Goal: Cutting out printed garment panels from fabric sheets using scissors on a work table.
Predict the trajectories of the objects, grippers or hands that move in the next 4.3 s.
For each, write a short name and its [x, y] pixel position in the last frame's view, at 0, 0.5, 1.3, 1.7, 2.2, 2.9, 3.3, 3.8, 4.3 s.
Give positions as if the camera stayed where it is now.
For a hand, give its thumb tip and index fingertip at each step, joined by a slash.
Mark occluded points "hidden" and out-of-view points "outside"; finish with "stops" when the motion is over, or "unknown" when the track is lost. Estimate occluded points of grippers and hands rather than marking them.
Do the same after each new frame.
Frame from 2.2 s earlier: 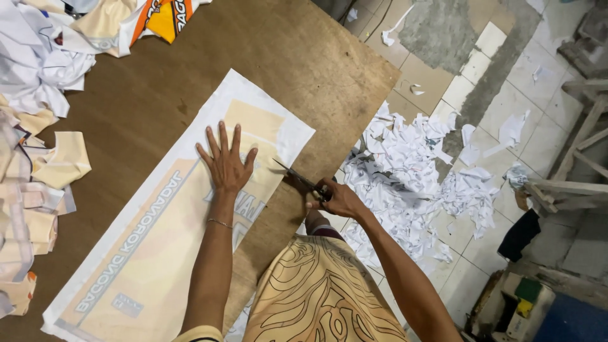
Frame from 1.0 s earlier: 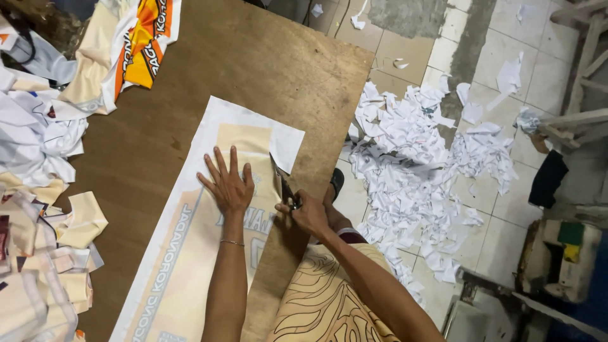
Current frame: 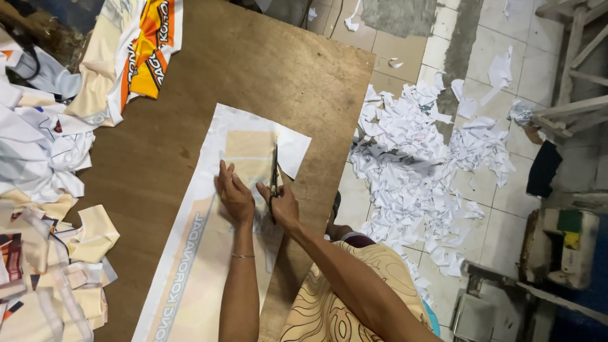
black scissors: [275, 173] [276, 166] [311, 130] [299, 119] [287, 121] [268, 123] [253, 109] [220, 100] [224, 106]
cream printed garment panel: [211, 252] [211, 249] [211, 268] [226, 243] [230, 247] [217, 252] [212, 255] [204, 251] [215, 251]
left hand: [233, 174]/[222, 160] [233, 174]/[223, 160] [287, 152]/[255, 148] [290, 148]/[254, 143] [292, 148]/[250, 144] [289, 148]/[255, 139] [292, 141]/[259, 137] [285, 110]/[256, 125] [283, 108]/[255, 125]
right hand: [256, 184]/[272, 195] [254, 167]/[269, 180] [340, 141]/[334, 126] [324, 122]/[314, 118] [305, 133]/[305, 122] [288, 132]/[284, 127] [273, 113]/[268, 111] [241, 90]/[224, 94] [239, 91]/[227, 97]

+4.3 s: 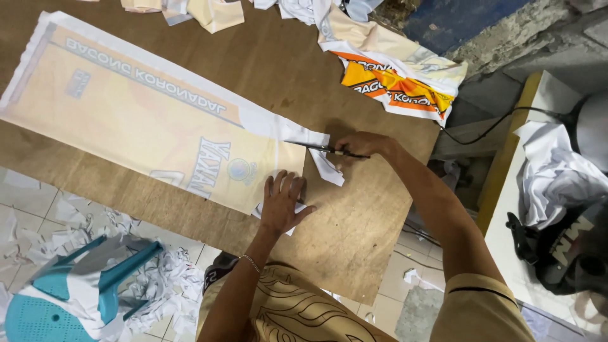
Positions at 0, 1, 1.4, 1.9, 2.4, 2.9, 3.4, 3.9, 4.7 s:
black scissors: [325, 149] [282, 143] [267, 154] [240, 153] [226, 135] [283, 153] [367, 194] [283, 162] [388, 246]
cream printed garment panel: [157, 128] [126, 122] [123, 115] [114, 115] [95, 112] [106, 114] [134, 124] [141, 125] [199, 156]
small curved white offcut: [295, 217] [295, 217] [295, 217] [295, 217] [295, 217] [295, 217] [273, 222] [309, 273] [309, 273]
bent white fabric offcut: [309, 138] [309, 138] [309, 138] [309, 138] [309, 138] [309, 138] [316, 191] [316, 250] hidden
left hand: [316, 208]/[302, 177] [254, 180]/[247, 169] [223, 183]/[223, 169] [215, 184]/[220, 169] [208, 181]/[218, 168] [252, 169]/[254, 146] [289, 242]/[309, 221] [241, 189]/[246, 183] [166, 170]/[151, 153]
right hand: [337, 165]/[334, 152] [285, 168]/[296, 149] [250, 174]/[272, 161] [234, 172]/[243, 167] [220, 153]/[229, 149] [266, 145]/[269, 159] [347, 187]/[348, 197] [284, 185]/[295, 177] [366, 254]/[383, 251]

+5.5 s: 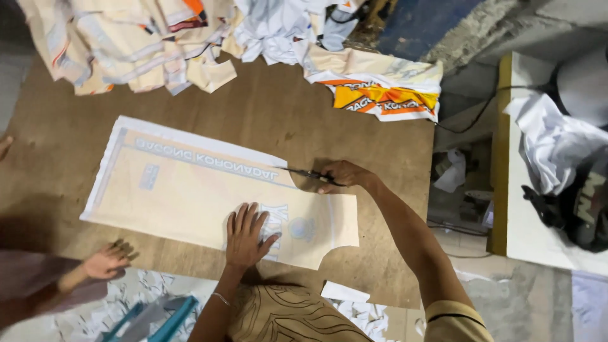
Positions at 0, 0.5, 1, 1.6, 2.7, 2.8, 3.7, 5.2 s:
black scissors: [312, 175] [301, 173] [282, 166] [259, 159] [214, 149] [208, 147] [171, 139] [335, 205]
cream printed garment panel: [217, 198] [222, 198] [207, 195] [196, 191] [160, 173] [155, 171] [137, 170] [239, 218]
left hand: [278, 235]/[266, 212] [280, 237]/[267, 211] [278, 238]/[265, 212] [137, 205]/[112, 185] [121, 202]/[93, 182] [120, 202]/[90, 181] [117, 204]/[93, 183] [223, 212]/[212, 187]
right hand: [315, 192]/[320, 174] [305, 196]/[313, 172] [287, 189]/[293, 166] [261, 181]/[272, 161] [215, 173]/[230, 149] [210, 171]/[225, 149] [173, 162]/[189, 142] [343, 232]/[349, 216]

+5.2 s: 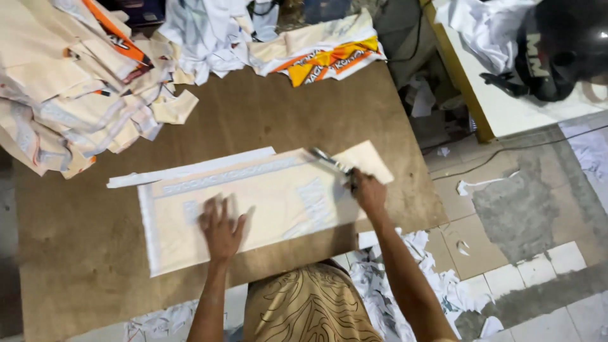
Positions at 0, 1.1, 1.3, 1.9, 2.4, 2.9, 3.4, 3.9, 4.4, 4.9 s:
black scissors: [337, 166] [245, 295] [232, 296] [220, 284] [210, 251] [201, 241] [195, 226] [195, 208] [257, 271] [411, 222]
cream printed garment panel: [261, 207] [305, 189] [303, 190] [297, 192] [299, 192] [300, 193] [301, 195] [306, 188] [306, 188] [276, 202]
short white fabric strip: hidden [205, 224] [204, 225] [199, 227] [199, 228] [202, 231] [202, 237] [215, 258] [176, 313] hidden
left hand: [244, 215]/[225, 199] [220, 263]/[216, 260] [220, 266]/[210, 259] [216, 271]/[205, 265] [214, 276]/[204, 270] [218, 277]/[206, 272] [217, 277]/[205, 274] [215, 287]/[208, 281] [186, 293]/[187, 294] [192, 223]/[185, 227]
right hand: [355, 186]/[353, 169] [246, 325]/[254, 318] [225, 315]/[238, 313] [207, 306]/[226, 305] [203, 267]/[221, 275] [188, 249]/[208, 256] [182, 231]/[201, 240] [182, 210]/[200, 219] [259, 290]/[256, 282] [403, 244]/[404, 244]

